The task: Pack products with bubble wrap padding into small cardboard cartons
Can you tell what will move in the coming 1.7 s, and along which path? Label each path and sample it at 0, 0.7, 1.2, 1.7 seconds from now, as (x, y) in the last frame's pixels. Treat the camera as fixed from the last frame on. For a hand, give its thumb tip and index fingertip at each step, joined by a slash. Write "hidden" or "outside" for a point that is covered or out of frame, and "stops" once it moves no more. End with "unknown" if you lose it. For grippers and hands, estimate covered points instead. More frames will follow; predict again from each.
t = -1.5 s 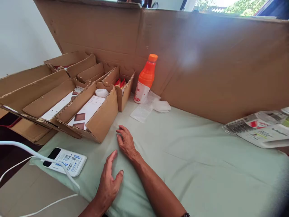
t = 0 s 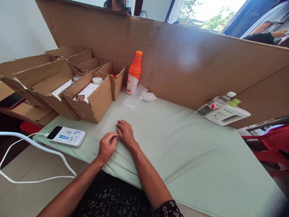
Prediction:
left hand: (115, 137)/(119, 136) (115, 136)/(118, 135) (119, 125)/(123, 123) (119, 125)/(121, 120)
right hand: (118, 129)/(115, 126) (118, 128)/(115, 126) (120, 127)/(115, 125) (124, 121)/(120, 119)

